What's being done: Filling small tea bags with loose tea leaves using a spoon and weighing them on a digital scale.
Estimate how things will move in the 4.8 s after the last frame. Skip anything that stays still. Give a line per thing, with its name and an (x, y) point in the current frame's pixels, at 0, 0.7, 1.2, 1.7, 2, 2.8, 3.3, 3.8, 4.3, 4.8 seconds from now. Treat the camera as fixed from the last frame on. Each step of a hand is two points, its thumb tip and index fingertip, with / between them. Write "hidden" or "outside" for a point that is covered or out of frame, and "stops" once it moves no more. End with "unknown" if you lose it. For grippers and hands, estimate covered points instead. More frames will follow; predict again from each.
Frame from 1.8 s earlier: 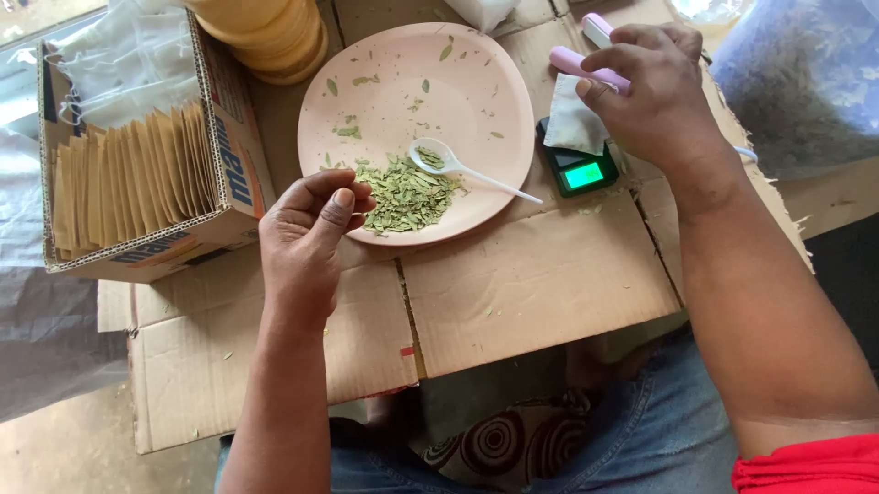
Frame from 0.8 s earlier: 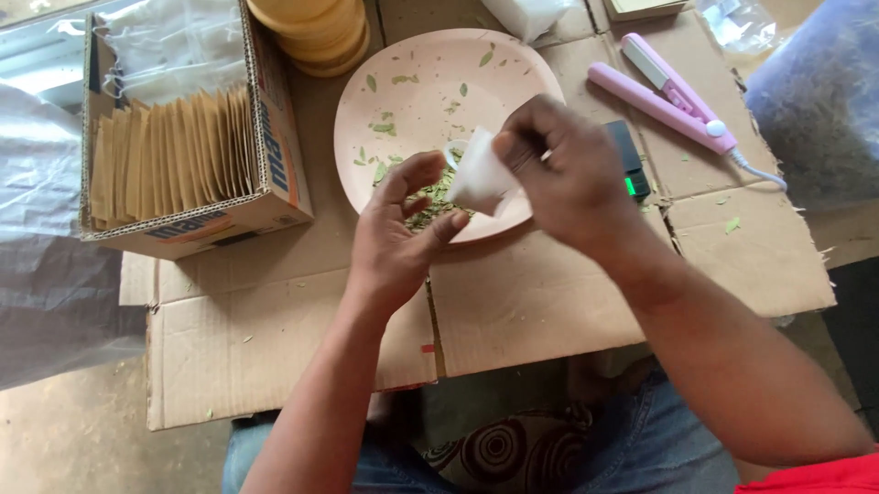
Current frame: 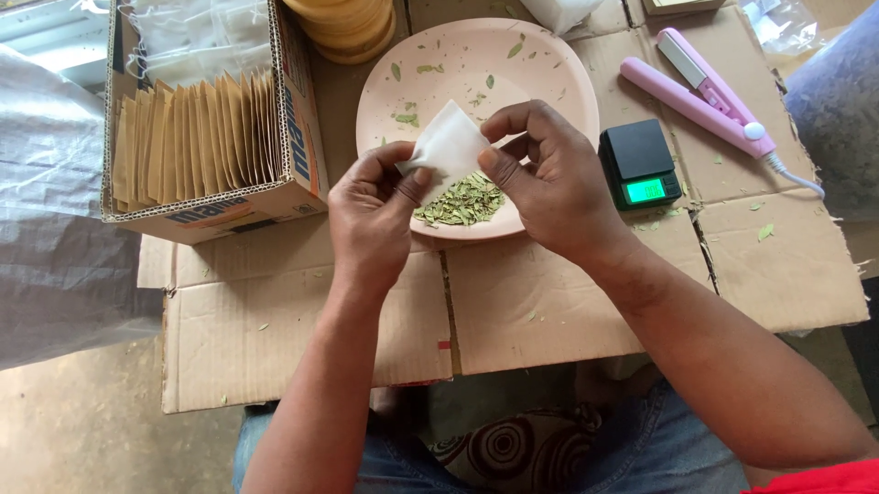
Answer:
small white filled tea bag: (448, 148) (457, 159) (442, 155) (446, 153) (445, 153) (445, 132) (477, 183) (634, 105) (658, 121) (649, 137)
left hand: (431, 173)/(417, 148) (464, 197)/(430, 136) (431, 170)/(419, 137) (421, 152)/(442, 121) (418, 152)/(437, 122) (430, 158)/(418, 115) (476, 198)/(460, 168) (433, 184)/(432, 166) (426, 182)/(429, 168) (424, 183)/(430, 170)
right hand: (481, 153)/(486, 136) (489, 144)/(487, 155) (486, 147)/(490, 127) (485, 160)/(465, 126) (490, 155)/(474, 102) (493, 142)/(494, 89) (508, 153)/(505, 120) (656, 83)/(665, 46) (684, 98)/(688, 71) (696, 93)/(704, 68)

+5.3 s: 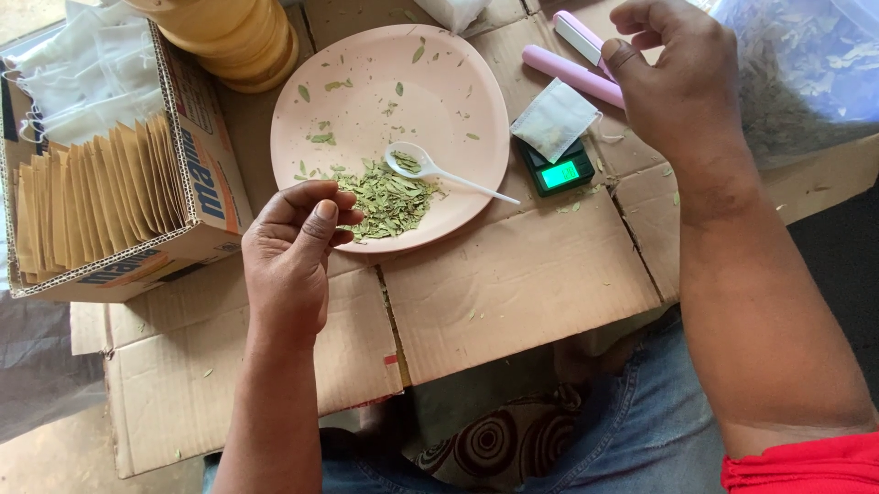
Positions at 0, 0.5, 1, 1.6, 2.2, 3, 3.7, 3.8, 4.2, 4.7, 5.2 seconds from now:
small white filled tea bag: (555, 119) (555, 119) (555, 119) (555, 119) (552, 121) (436, 208) (355, 193) (354, 192) (419, 205) (528, 104) (557, 110)
left hand: (329, 204)/(334, 190) (332, 204)/(338, 190) (333, 204)/(336, 191) (333, 205)/(338, 191) (336, 204)/(340, 190) (436, 220)/(431, 194) (363, 203)/(360, 197) (360, 205)/(360, 196) (416, 220)/(407, 196) (380, 215)/(373, 186) (351, 207)/(350, 187)
right hand: (610, 47)/(615, 24) (609, 46)/(612, 26) (608, 48)/(613, 26) (584, 79)/(591, 69) (575, 96)/(581, 84) (443, 193)/(430, 153) (600, 131)/(545, 137) (587, 110)/(549, 123) (479, 164)/(459, 108) (539, 90)/(538, 43) (574, 95)/(572, 59)

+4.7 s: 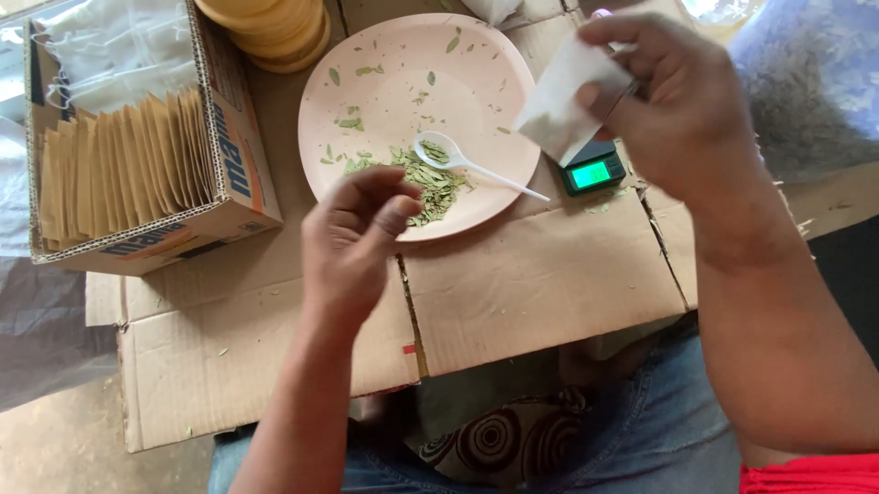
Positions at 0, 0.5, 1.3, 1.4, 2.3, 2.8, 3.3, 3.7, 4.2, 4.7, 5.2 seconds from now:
small white filled tea bag: (569, 100) (590, 110) (594, 115) (594, 115) (594, 115) (569, 101) (420, 171) (412, 179) (415, 160) (390, 156) (376, 153)
left hand: (411, 203)/(404, 174) (383, 193)/(381, 173) (388, 195)/(388, 177) (389, 196)/(388, 178) (390, 198)/(391, 181) (399, 196)/(397, 177) (427, 200)/(401, 149) (396, 180)/(396, 178) (413, 205)/(374, 145) (366, 173)/(357, 148) (341, 163)/(342, 138)
right hand: (580, 87)/(584, 39) (609, 96)/(610, 59) (649, 50)/(673, 33) (650, 50)/(673, 33) (645, 59)/(657, 47) (596, 83)/(595, 55) (439, 154)/(443, 120) (419, 171)/(431, 152) (434, 142)/(441, 157) (421, 154)/(421, 167) (414, 165)/(406, 158)

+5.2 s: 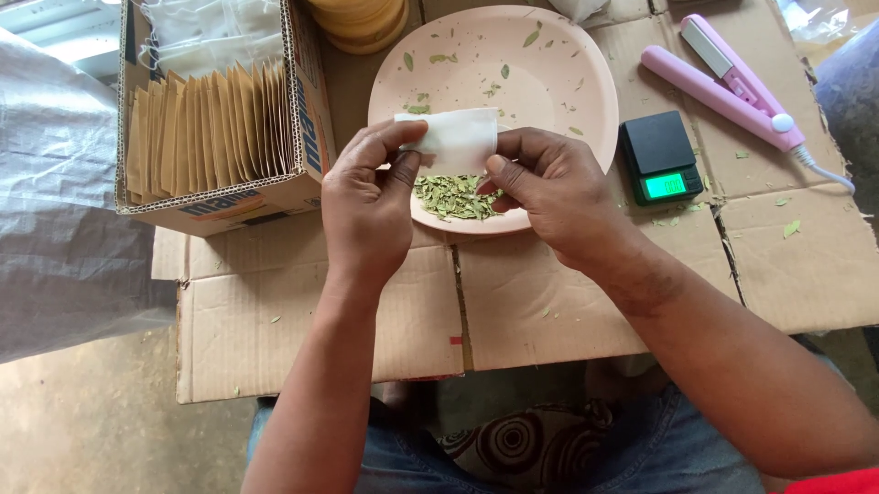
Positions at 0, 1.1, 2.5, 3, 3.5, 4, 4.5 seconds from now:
small white filled tea bag: (448, 141) (450, 132) (441, 128) (447, 119) (503, 148) (535, 161) (664, 113)
left hand: (415, 148)/(420, 123) (422, 134)/(430, 113) (417, 138)/(410, 114) (426, 158)/(410, 135) (488, 182)/(472, 153) (501, 193)/(501, 174) (456, 179)/(459, 161)
right hand: (485, 157)/(476, 150) (485, 166)/(479, 145) (517, 147)/(520, 87) (490, 176)/(507, 102) (530, 135)/(534, 137) (559, 137)/(556, 123) (709, 75)/(707, 75)

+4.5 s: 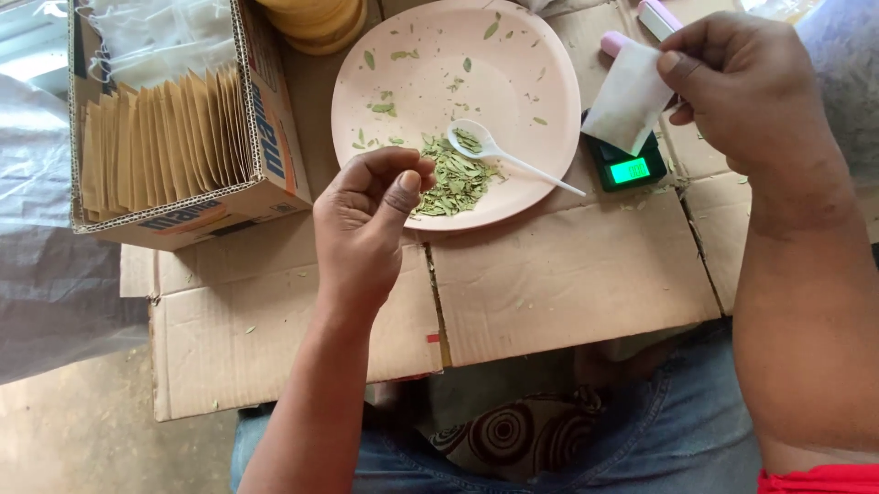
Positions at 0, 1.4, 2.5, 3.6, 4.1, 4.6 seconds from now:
small white filled tea bag: (626, 97) (625, 110) (625, 110) (618, 114) (463, 146) (425, 159)
left hand: (416, 176)/(418, 158) (403, 173)/(408, 160) (405, 174)/(412, 161) (410, 177)/(416, 162) (455, 196)/(425, 117) (409, 165)/(400, 144)
right hand: (665, 57)/(664, 57) (715, 41)/(712, 42) (704, 47)/(706, 50) (660, 80)/(661, 67) (502, 115)/(506, 91) (463, 151)/(460, 133)

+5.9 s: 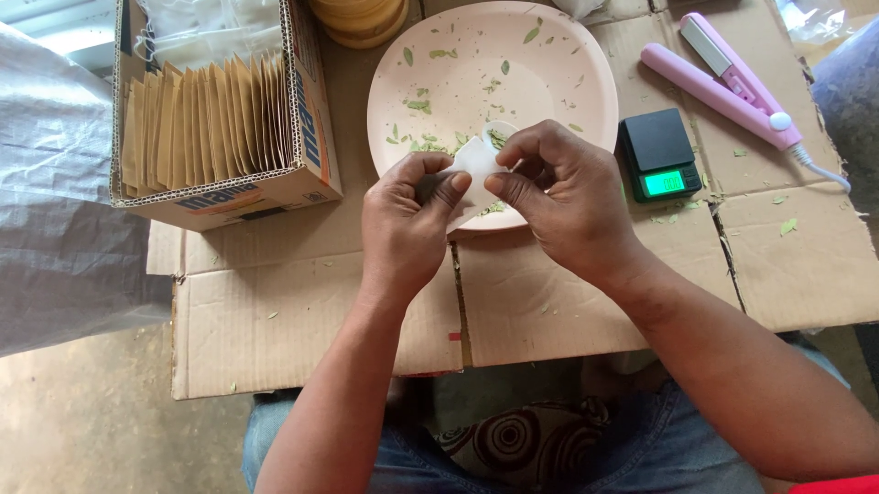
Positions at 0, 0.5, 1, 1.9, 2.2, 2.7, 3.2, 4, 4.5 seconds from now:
small white filled tea bag: (472, 176) (478, 156) (461, 140) (460, 136) (462, 140) (460, 140) (458, 139) (460, 124) (499, 147)
left hand: (467, 176)/(461, 173) (496, 208)/(449, 133) (449, 162)/(439, 134) (432, 135)/(454, 121) (432, 137)/(455, 121) (430, 139)/(452, 120) (431, 138)/(451, 119) (442, 160)/(424, 130) (478, 178)/(456, 131)
right hand: (486, 179)/(503, 170) (506, 146)/(505, 157) (506, 150)/(500, 140) (500, 149)/(497, 71) (507, 148)/(479, 103) (506, 151)/(474, 114) (507, 152)/(471, 122) (513, 129)/(497, 119) (532, 120)/(526, 120)

